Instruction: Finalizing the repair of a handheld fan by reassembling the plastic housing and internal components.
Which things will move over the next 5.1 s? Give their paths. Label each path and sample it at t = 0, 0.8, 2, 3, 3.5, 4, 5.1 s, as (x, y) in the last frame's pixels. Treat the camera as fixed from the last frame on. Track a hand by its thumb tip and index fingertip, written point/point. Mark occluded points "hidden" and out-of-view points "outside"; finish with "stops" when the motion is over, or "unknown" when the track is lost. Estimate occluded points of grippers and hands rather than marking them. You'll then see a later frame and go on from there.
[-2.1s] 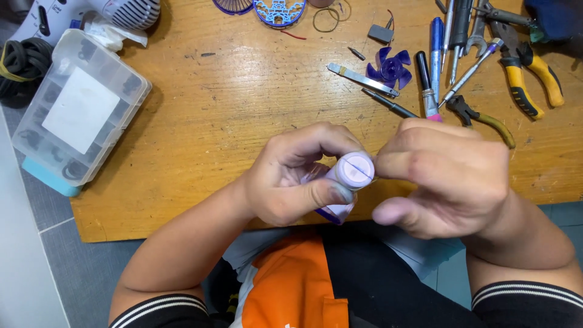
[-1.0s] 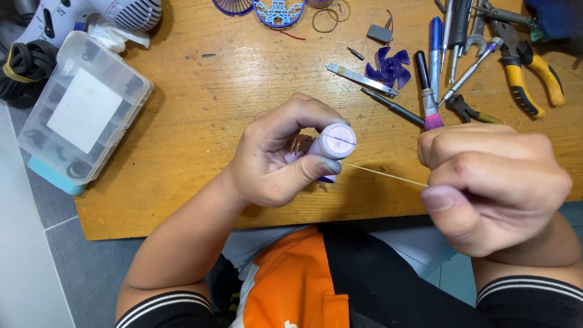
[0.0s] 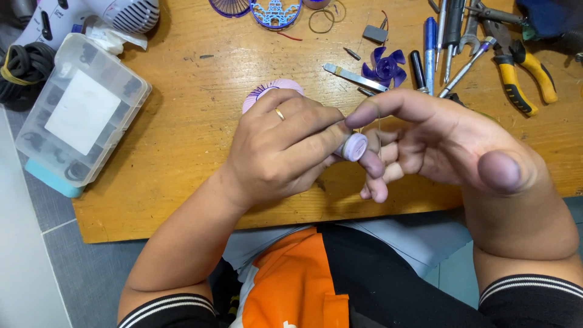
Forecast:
lilac handheld fan housing: (305, 123) (315, 123) (323, 140) (313, 118) (321, 138) (322, 154) (309, 126)
tan rubber band: (373, 128) (335, 131) (341, 157) (333, 125) (342, 143) (348, 135) (343, 141)
left hand: (339, 139)/(346, 131) (330, 128)/(324, 99) (346, 166)/(341, 147) (333, 123)/(327, 97) (348, 149)/(343, 123) (339, 146)/(337, 119) (334, 149)/(330, 134)
right hand: (498, 173)/(351, 127) (359, 180)/(346, 140) (550, 145)/(423, 74) (329, 205)/(348, 183) (349, 184)/(375, 177) (361, 163)/(392, 152) (500, 199)/(458, 29)

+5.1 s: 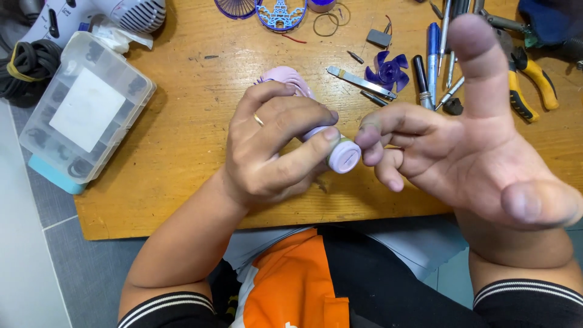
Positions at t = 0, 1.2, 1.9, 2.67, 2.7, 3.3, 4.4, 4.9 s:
lilac handheld fan housing: (312, 126) (324, 141) (332, 149) (334, 139) (333, 138) (328, 138) (318, 126) (333, 144)
tan rubber band: (346, 141) (350, 136) (352, 148) (347, 136) (346, 136) (342, 130) (333, 118) (348, 138)
left hand: (337, 149)/(333, 134) (346, 150)/(353, 105) (359, 156)/(357, 131) (348, 138)/(349, 117) (348, 136)/(348, 117) (345, 135)/(345, 111) (334, 124)/(327, 102) (357, 149)/(355, 124)
right hand: (503, 201)/(463, 31) (347, 153)/(373, 95) (363, 141)/(371, 113) (364, 141)/(375, 157) (364, 141)/(376, 159) (362, 141)/(382, 174) (343, 132)/(384, 117) (373, 125)/(383, 99)

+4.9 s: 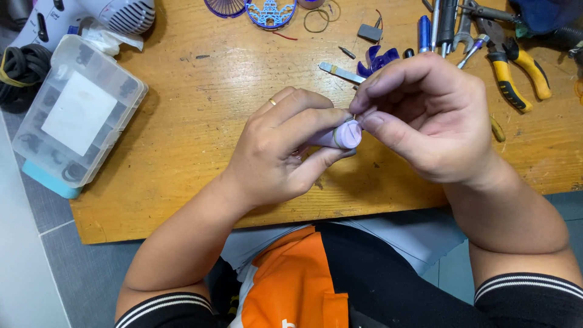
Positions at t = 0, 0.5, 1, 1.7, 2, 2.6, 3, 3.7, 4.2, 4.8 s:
lilac handheld fan housing: (326, 138) (322, 155) (324, 155) (324, 157) (325, 160) (314, 155) (312, 155) (313, 154) (294, 133) (322, 142)
tan rubber band: (342, 132) (331, 145) (332, 114) (334, 107) (336, 106) (335, 105) (338, 113) (338, 132) (342, 163) (342, 139)
left hand: (351, 143)/(348, 117) (333, 157)/(348, 121) (318, 124)/(342, 101) (332, 116)/(350, 114) (337, 117)/(346, 125) (334, 115)/(347, 106) (338, 124)/(349, 103) (329, 136)/(339, 104) (324, 160)/(340, 147) (345, 145)/(332, 128)
right hand: (366, 118)/(376, 92) (360, 141)/(356, 109) (347, 119)/(355, 97) (353, 115)/(354, 96) (353, 110)/(361, 99) (354, 120)/(362, 128) (350, 166)/(378, 161) (376, 155)/(393, 172) (467, 153)/(366, 159) (342, 163)/(346, 127)

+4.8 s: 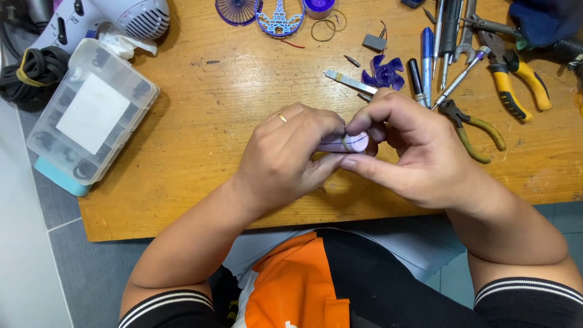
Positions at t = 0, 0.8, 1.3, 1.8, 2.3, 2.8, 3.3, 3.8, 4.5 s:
lilac handheld fan housing: (328, 144) (331, 153) (321, 145) (323, 142) (321, 137) (320, 134) (322, 132) (322, 137) (317, 139)
tan rubber band: (347, 142) (352, 158) (344, 143) (345, 138) (343, 132) (343, 128) (343, 127) (346, 129) (346, 134)
left hand: (350, 148)/(338, 131) (357, 170)/(362, 145) (347, 150)/(357, 125) (349, 149)/(353, 122) (351, 145)/(350, 116) (351, 139)/(345, 111) (351, 137)/(341, 108) (352, 144)/(339, 113) (352, 147)/(339, 115)
right hand: (346, 166)/(351, 131) (385, 210)/(356, 164) (351, 160)/(343, 142) (361, 144)/(359, 133) (367, 127)/(361, 119) (364, 133)/(368, 123) (358, 147)/(359, 132) (376, 135)/(368, 126) (363, 140)/(367, 134)

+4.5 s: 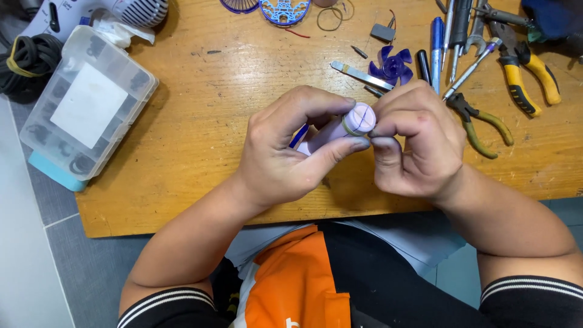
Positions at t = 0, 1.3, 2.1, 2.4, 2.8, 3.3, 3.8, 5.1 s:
lilac handheld fan housing: (328, 135) (328, 141) (329, 148) (313, 93) (364, 48) (348, 83) (273, 47) (267, 65)
tan rubber band: (357, 129) (353, 113) (336, 93) (269, 36) (281, 52) (302, 145) (271, 103) (285, 136)
tan rubber band: (330, 18) (330, 18) (330, 18) (330, 18) (330, 18) (330, 18) (330, 18) (333, 103)
left hand: (364, 143)/(351, 110) (358, 137)/(345, 100) (327, 97)/(336, 80) (258, 54)/(270, 19) (290, 50)/(291, 47) (334, 107)/(350, 115) (269, 50)/(304, 39) (315, 73)/(289, 94)
right hand: (376, 137)/(379, 130) (384, 122)/(385, 106) (370, 106)/(356, 75) (340, 148)/(339, 73) (394, 64)/(430, 11) (383, 67)/(397, 50) (376, 63)/(381, 15) (345, 106)/(345, 106)

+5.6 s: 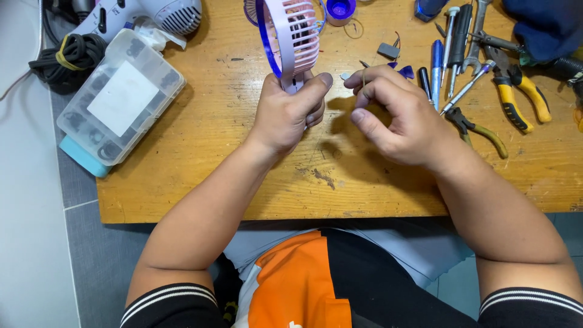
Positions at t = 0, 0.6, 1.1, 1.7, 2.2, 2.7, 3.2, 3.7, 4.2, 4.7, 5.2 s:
lilac handheld fan housing: (291, 59) (294, 64) (283, 70) (278, 74) (312, 46) (307, 69) (345, 81) (356, 88) (350, 97) (335, 93) (335, 118)
tan rubber band: (308, 131) (316, 129) hidden hidden (347, 102) (378, 95) (419, 92) (429, 76) (378, 66) (369, 59) (365, 70)
tan rubber band: (363, 84) (349, 95) (365, 90) (366, 94) (394, 72) (388, 79) (395, 86) (396, 82) (357, 90) (353, 91) (348, 104)
left hand: (328, 77)/(308, 92) (335, 79)/(331, 101) (331, 76)/(303, 98) (331, 83)/(311, 111) (324, 78)/(329, 46) (335, 95)/(333, 63) (329, 81)/(309, 33) (340, 102)/(327, 47) (348, 115)/(356, 71) (342, 107)/(346, 73) (348, 115)/(350, 107)
right hand: (356, 112)/(361, 111) (350, 123)/(347, 106) (353, 117)/(355, 98) (378, 103)/(350, 93) (384, 88)/(376, 69) (360, 110)/(369, 76) (374, 118)/(392, 62) (381, 103)/(392, 69) (361, 109)/(372, 89) (365, 111)/(363, 105) (364, 116)/(363, 118)

